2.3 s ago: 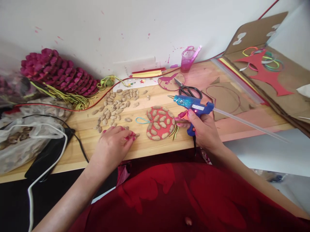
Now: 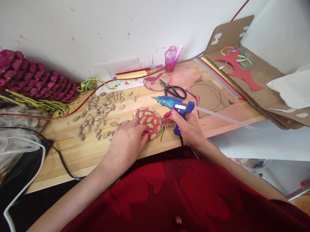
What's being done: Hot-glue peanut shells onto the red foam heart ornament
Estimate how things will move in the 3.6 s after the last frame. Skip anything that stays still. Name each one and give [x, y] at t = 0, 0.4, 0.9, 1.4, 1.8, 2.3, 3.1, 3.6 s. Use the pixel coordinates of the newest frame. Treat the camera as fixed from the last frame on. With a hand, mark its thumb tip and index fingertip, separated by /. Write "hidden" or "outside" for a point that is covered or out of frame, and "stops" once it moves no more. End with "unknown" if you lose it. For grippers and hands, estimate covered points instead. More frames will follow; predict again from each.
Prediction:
blue hot glue gun: [178, 107] [178, 107] [177, 107] [184, 111] [167, 124] [161, 127] stops
peanut shell: hidden hidden hidden [136, 127] [120, 125] [118, 128] [120, 127] [121, 127]
left hand: [144, 132]/[144, 135] [145, 132]/[144, 135] [145, 132]/[145, 136] [136, 130]/[134, 131] [116, 129]/[119, 132] [115, 133]/[118, 135] [118, 131]/[121, 134] [119, 131]/[122, 133]
right hand: [170, 110]/[167, 116] [171, 110]/[167, 116] [170, 110]/[167, 116] [175, 117]/[170, 124] [160, 135]/[161, 146] [154, 138]/[160, 154] [152, 136]/[158, 150] [153, 136]/[159, 151]

